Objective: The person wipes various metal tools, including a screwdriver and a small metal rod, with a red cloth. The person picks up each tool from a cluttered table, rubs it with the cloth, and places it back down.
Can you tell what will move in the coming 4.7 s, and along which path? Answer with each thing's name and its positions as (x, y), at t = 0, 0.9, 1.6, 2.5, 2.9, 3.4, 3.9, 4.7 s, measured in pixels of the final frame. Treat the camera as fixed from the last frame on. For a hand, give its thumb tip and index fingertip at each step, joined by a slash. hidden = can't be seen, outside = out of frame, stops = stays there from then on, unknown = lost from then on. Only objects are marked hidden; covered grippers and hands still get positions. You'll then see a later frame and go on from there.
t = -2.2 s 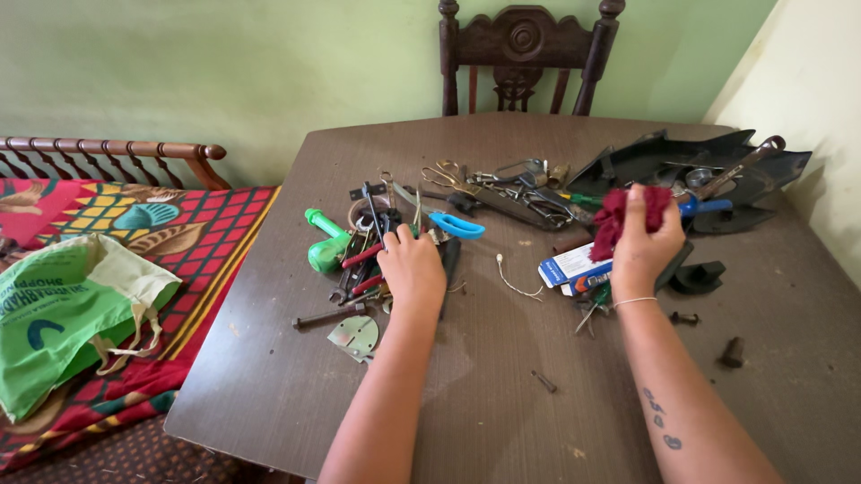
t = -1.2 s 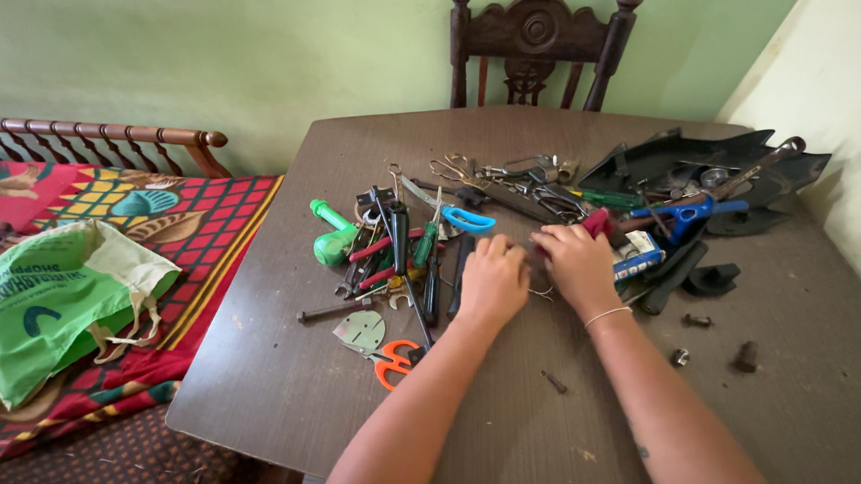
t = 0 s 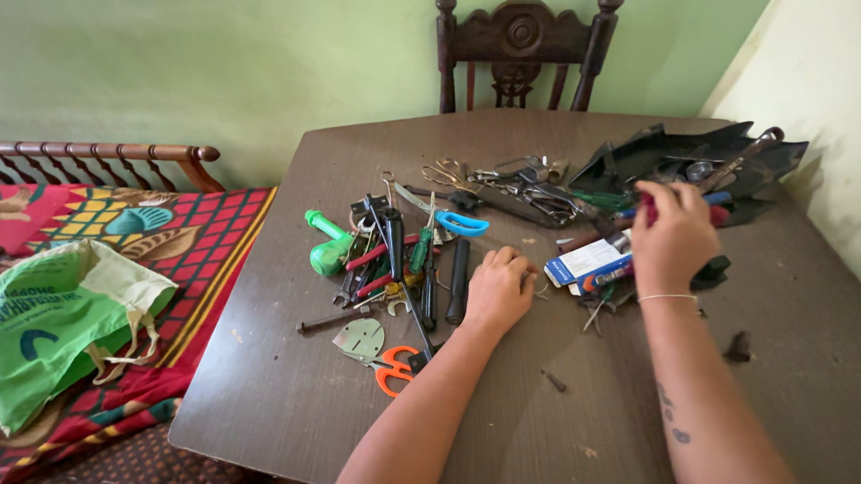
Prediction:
red cloth: (648, 210) (608, 236) (538, 219) (591, 216) (580, 230) (535, 233) (527, 231) (580, 259)
thin metal rod: hidden hidden (535, 205) (566, 261) (575, 262) (554, 238) (533, 215) (585, 229)
left hand: (532, 278)/(530, 275) (532, 256)/(528, 212) (529, 251)/(533, 231) (566, 277)/(558, 260) (566, 275)/(566, 292) (523, 252)/(530, 275) (519, 255)/(530, 267) (559, 277)/(547, 300)
right hand: (641, 208)/(644, 194) (585, 237)/(581, 222) (526, 239)/(546, 184) (588, 205)/(608, 182) (623, 193)/(592, 221) (577, 206)/(525, 201) (525, 235)/(537, 185) (609, 199)/(586, 214)

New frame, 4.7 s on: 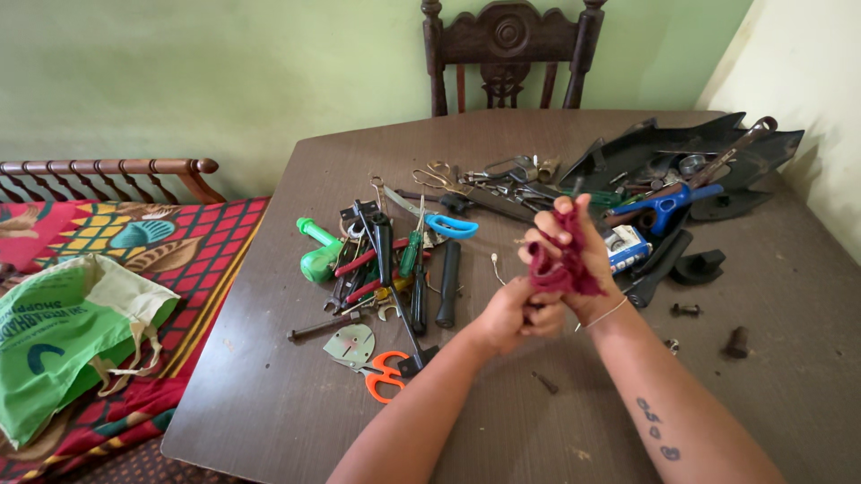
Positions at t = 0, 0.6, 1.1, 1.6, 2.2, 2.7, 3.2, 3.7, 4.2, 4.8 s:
red cloth: (561, 259) (509, 232) (542, 232) (540, 237) (509, 237) (567, 215) (510, 225) (570, 212) (521, 214) (580, 213)
thin metal rod: (565, 229) (551, 246) (542, 258) (544, 260) (554, 260) (562, 259) (516, 214) (564, 261) stops
left hand: (543, 278)/(532, 302) (512, 260)/(528, 260) (543, 271)/(543, 287) (556, 281)/(556, 274) (535, 275)/(532, 260) (561, 284)/(554, 268) (510, 255)/(525, 255) (563, 282)/(553, 276) (517, 246)/(523, 265) (565, 284)/(553, 267)
right hand: (587, 197)/(565, 213) (498, 247)/(512, 194) (551, 204)/(543, 200) (548, 207)/(541, 201) (509, 238)/(499, 217) (581, 197)/(612, 169) (504, 230)/(526, 189) (580, 197)/(599, 173) (521, 217)/(534, 189) (602, 197)/(609, 180)

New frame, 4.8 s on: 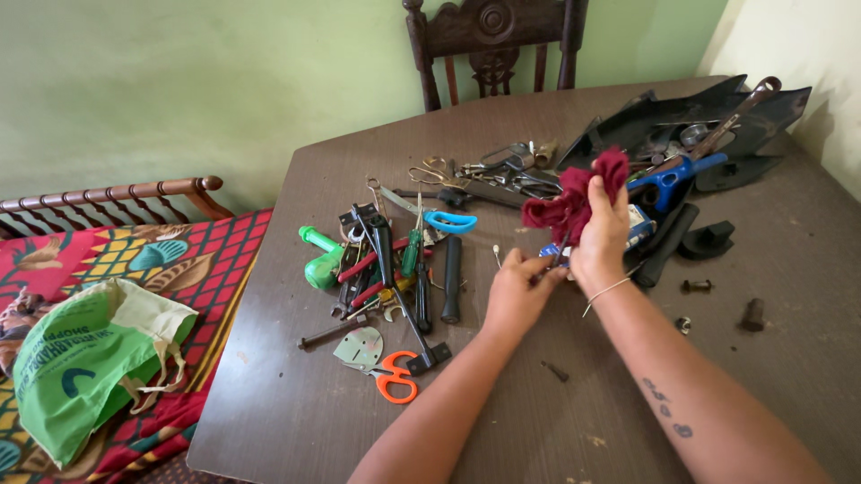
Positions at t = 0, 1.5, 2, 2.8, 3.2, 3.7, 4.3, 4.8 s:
red cloth: (576, 199) (504, 235) (487, 236) (549, 251) (532, 252) (505, 241) (548, 217) (509, 214)
thin metal rod: (560, 251) (476, 211) (505, 213) (562, 217) (540, 223) (504, 217) (505, 209) (507, 201)
left hand: (565, 273)/(553, 257) (506, 244)/(519, 244) (474, 233)/(493, 219) (533, 254)/(533, 277) (521, 241)/(521, 291) (485, 239)/(504, 269) (530, 247)/(530, 259) (506, 241)/(500, 229)
right hand: (596, 181)/(602, 163) (513, 218)/(509, 230) (480, 253)/(474, 229) (566, 211)/(559, 216) (546, 257)/(521, 223) (495, 234)/(493, 219) (549, 205)/(562, 192) (494, 237)/(495, 218)

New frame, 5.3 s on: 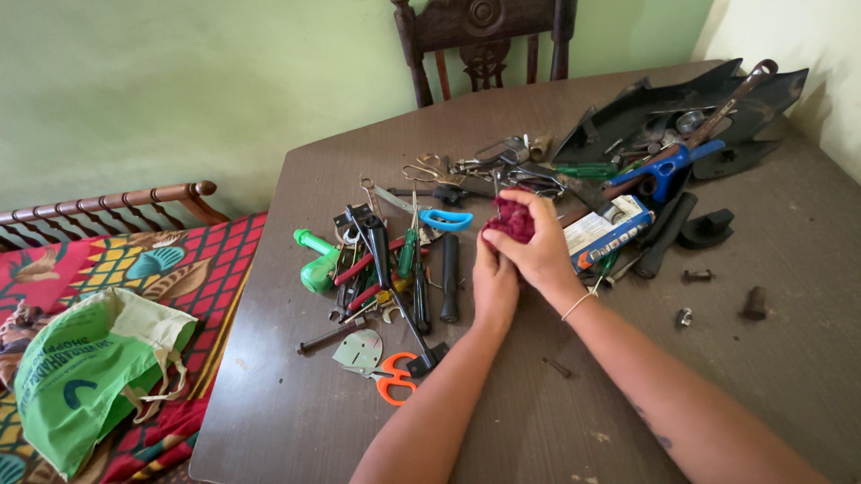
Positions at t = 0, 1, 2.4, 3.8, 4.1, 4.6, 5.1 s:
red cloth: (513, 222) (503, 213) (476, 234) (477, 267) (481, 267) (495, 279) (495, 278)
thin metal rod: (498, 208) (495, 196) (456, 211) hidden hidden (470, 243) (462, 224)
left hand: (506, 243)/(496, 223) (509, 242)/(507, 227) (451, 230)/(478, 221) (451, 220)/(440, 223) (449, 218)/(447, 217) (461, 222)/(477, 218) (465, 223)/(472, 223)
right hand: (491, 236)/(506, 198) (487, 233)/(496, 185) (462, 254)/(468, 226) (461, 275)/(462, 251) (466, 259)/(469, 250) (476, 249)/(468, 243) (481, 240)/(476, 259)

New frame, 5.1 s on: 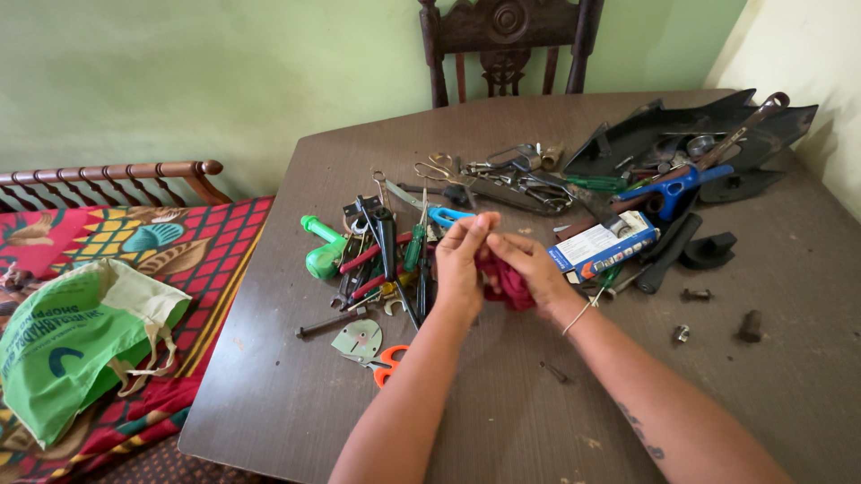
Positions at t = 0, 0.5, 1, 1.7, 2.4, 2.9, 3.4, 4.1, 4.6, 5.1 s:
red cloth: (506, 278) (501, 275) (506, 265) (567, 227) (545, 218) (554, 222) (513, 227) (555, 215) (570, 215) (569, 230)
thin metal rod: (478, 222) (477, 241) (475, 234) (517, 204) hidden hidden (518, 203) (540, 207) (550, 241) (558, 216)
left hand: (480, 221)/(487, 222) (461, 217)/(474, 212) (466, 217)/(461, 227) (513, 238)/(521, 220) (528, 258)/(528, 236) (536, 249)/(542, 239) (510, 244)/(508, 228) (530, 242)/(529, 223) (547, 255)/(549, 239) (531, 245)/(545, 256)
right hand: (496, 240)/(488, 258) (482, 266)/(475, 252) (489, 245)/(494, 250) (602, 200)/(586, 213) (539, 204)/(551, 182) (557, 198)/(561, 180) (498, 240)/(499, 208) (542, 206)/(558, 190) (564, 194)/(555, 186) (576, 202)/(556, 208)

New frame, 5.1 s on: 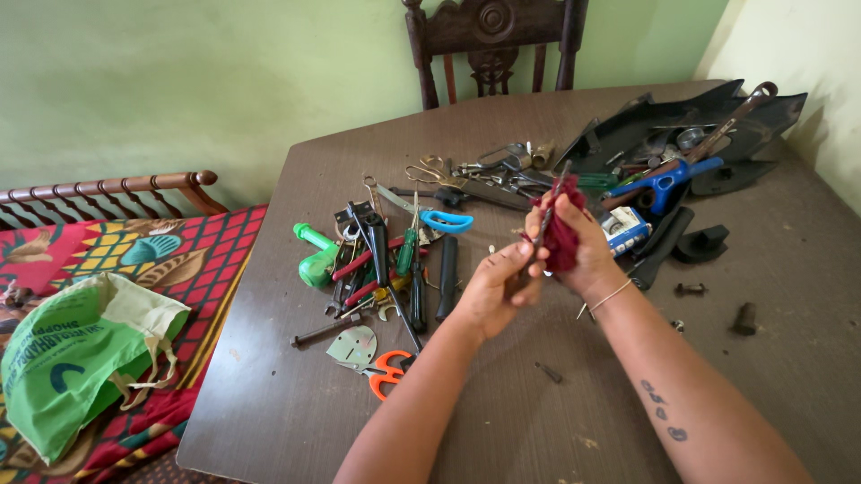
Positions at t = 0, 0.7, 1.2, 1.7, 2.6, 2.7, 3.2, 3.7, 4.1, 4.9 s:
red cloth: (561, 229) (551, 233) (556, 221) (531, 224) (552, 235) (554, 235) (548, 233) (507, 237) (495, 242) (544, 223)
thin metal rod: (549, 215) (537, 255) (529, 228) (522, 201) (553, 214) (556, 214) (537, 229) (492, 188) (499, 192) (529, 199)
left hand: (523, 245)/(538, 255) (535, 251)/(534, 266) (544, 275)/(540, 252) (525, 261)/(524, 248) (548, 272)/(542, 260) (550, 274)/(546, 262) (540, 267)/(535, 255) (484, 231)/(492, 227) (473, 233)/(488, 225) (521, 246)/(527, 232)
right hand: (566, 201)/(547, 207) (556, 194)/(539, 211) (537, 203)/(542, 206) (519, 224)/(525, 195) (571, 199)/(548, 224) (579, 198)/(551, 225) (554, 196)/(538, 210) (495, 242)/(492, 202) (480, 254)/(484, 213) (537, 208)/(540, 194)

